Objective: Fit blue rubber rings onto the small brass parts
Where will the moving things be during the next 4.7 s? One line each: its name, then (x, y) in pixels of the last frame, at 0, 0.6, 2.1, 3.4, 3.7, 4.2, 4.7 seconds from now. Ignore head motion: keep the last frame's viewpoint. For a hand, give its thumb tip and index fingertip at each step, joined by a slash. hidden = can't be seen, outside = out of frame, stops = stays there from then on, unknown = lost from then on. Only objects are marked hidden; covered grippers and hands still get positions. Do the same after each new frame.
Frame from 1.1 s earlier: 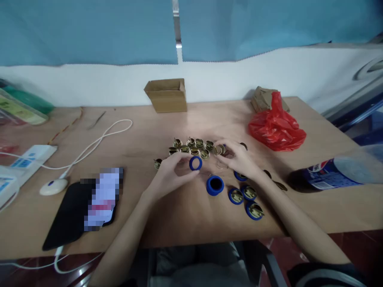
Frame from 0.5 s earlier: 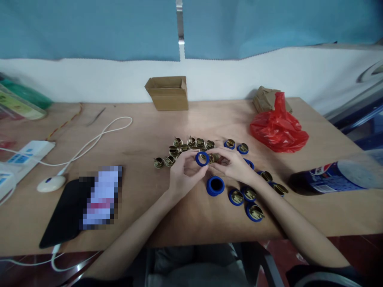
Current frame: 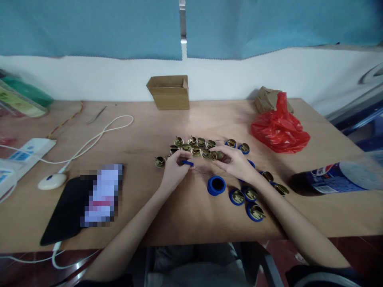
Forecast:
blue rubber ring: (187, 163) (188, 169) (208, 159) (208, 161) (207, 162) (207, 162) (206, 166)
small brass part: (219, 155) (220, 157) (208, 159) (208, 161) (207, 162) (207, 162) (206, 165)
left hand: (194, 162)/(192, 157) (198, 169)/(193, 165) (211, 167)/(204, 153) (204, 164)/(202, 155) (205, 165)/(202, 159) (203, 164)/(202, 157) (203, 161)/(205, 158)

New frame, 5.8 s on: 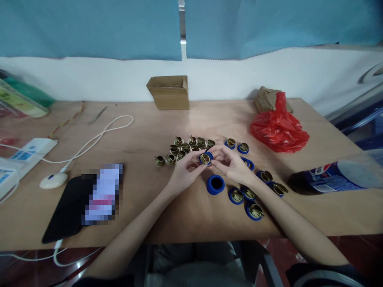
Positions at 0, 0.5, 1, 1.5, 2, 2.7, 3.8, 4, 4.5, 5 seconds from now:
blue rubber ring: (206, 159) (203, 162) (198, 161) (197, 162) (196, 162) (196, 161) (198, 162) (199, 161) (201, 160) (202, 160)
small brass part: (205, 159) (200, 162) (197, 161) (196, 162) (195, 162) (196, 161) (198, 162) stops
thin wire ring: hidden hidden hidden (218, 163) (220, 161) (225, 157) (219, 156) (218, 155) (221, 152) (214, 157)
left hand: (207, 165)/(205, 151) (211, 171)/(204, 156) (209, 169)/(199, 154) (207, 166)/(199, 155) (207, 165)/(200, 155) (206, 166)/(197, 155) (208, 169)/(200, 155) (206, 167)/(202, 153) stops
right hand: (210, 162)/(210, 153) (208, 164)/(206, 158) (224, 155)/(224, 155) (218, 163)/(220, 154) (221, 159)/(222, 160) (222, 149)/(226, 152) (217, 152)/(218, 158) (218, 149)/(219, 157) (221, 146)/(222, 154) (216, 154)/(219, 164)

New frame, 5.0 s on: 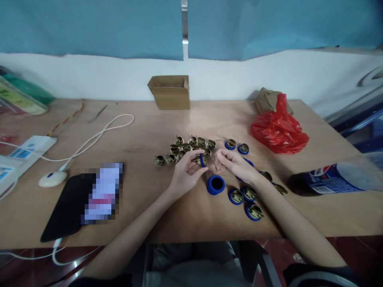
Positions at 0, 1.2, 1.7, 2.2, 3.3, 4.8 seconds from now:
small brass part: (200, 160) (205, 166) (204, 166) (205, 165) (208, 164) (201, 162)
thin wire ring: (215, 157) (209, 163) (208, 165) hidden hidden hidden
left hand: (206, 168)/(203, 152) (211, 173)/(207, 157) (210, 172)/(209, 160) (211, 172)/(208, 159) (207, 164)/(208, 159) (204, 166)/(204, 156)
right hand: (216, 154)/(219, 164) (208, 161)/(213, 167) (206, 166)/(213, 168) (206, 163)/(213, 167) (210, 162)/(217, 166) (212, 160)/(213, 156)

